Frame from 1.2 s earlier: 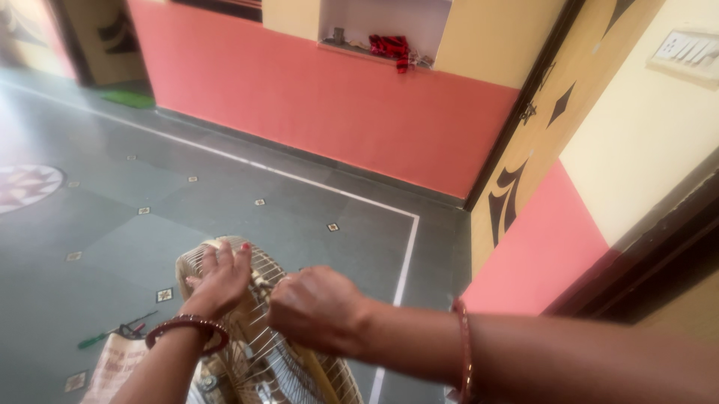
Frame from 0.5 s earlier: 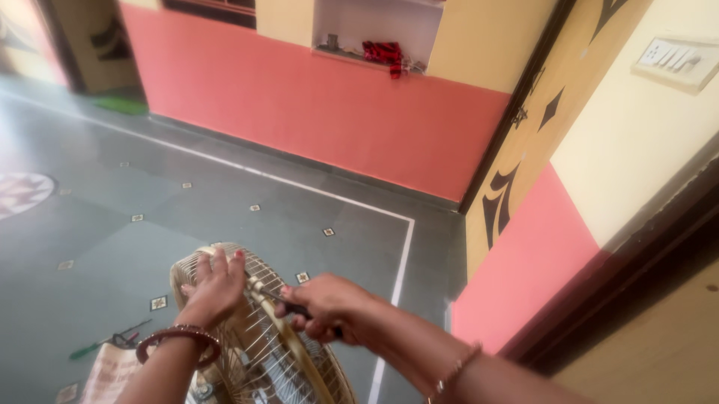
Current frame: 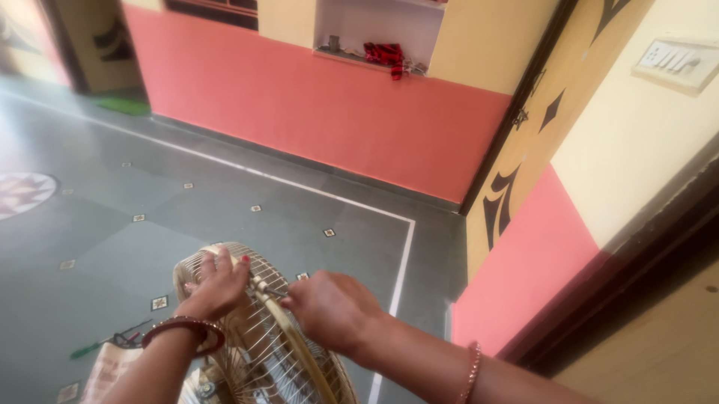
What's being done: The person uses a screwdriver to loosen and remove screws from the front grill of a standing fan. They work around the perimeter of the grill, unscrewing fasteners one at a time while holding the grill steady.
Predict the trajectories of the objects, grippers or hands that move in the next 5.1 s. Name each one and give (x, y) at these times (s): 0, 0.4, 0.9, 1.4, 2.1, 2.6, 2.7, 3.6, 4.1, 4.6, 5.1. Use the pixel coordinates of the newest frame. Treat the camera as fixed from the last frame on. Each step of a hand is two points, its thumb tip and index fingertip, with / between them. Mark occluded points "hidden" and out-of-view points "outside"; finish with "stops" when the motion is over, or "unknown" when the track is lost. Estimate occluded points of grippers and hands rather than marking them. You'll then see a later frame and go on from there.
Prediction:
black-handled screwdriver: (283, 301) (282, 298) (305, 303) (316, 303) (309, 304) (315, 297) (315, 294) (271, 262) (281, 255) (270, 263) (265, 271)
left hand: (244, 256)/(220, 250) (245, 256)/(222, 251) (253, 289)/(253, 270) (275, 286)/(283, 286) (267, 279)/(268, 277) (272, 279)/(272, 284) (273, 281)/(273, 285) (279, 253)/(289, 268) (276, 251)/(280, 264) (268, 257)/(270, 273) (259, 270)/(266, 280)
right hand: (285, 301)/(301, 320) (295, 298)/(312, 308) (319, 306)/(321, 308) (314, 307)/(316, 302) (299, 307)/(305, 310) (302, 301)/(309, 311) (306, 295)/(308, 308) (289, 243)/(289, 253) (314, 287)/(314, 287) (292, 303)/(302, 300) (280, 299)/(291, 294)

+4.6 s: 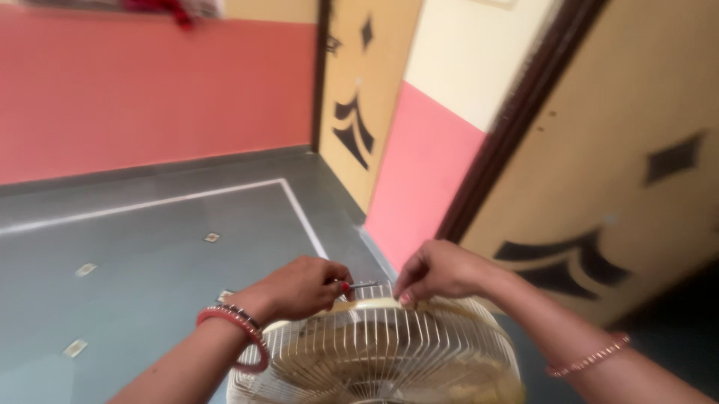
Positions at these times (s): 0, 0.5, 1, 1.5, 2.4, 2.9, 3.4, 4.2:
left hand: (344, 283)/(345, 298) (349, 301)/(348, 306) (348, 289)/(354, 293) (347, 291)/(352, 293) (343, 291)/(344, 304) (343, 291)/(346, 305) (346, 293)/(349, 304) (347, 287)/(348, 289)
right hand: (403, 302)/(399, 295) (393, 308)/(390, 298) (394, 299)/(391, 291) (393, 299)/(391, 290) (391, 300)/(389, 291) stops

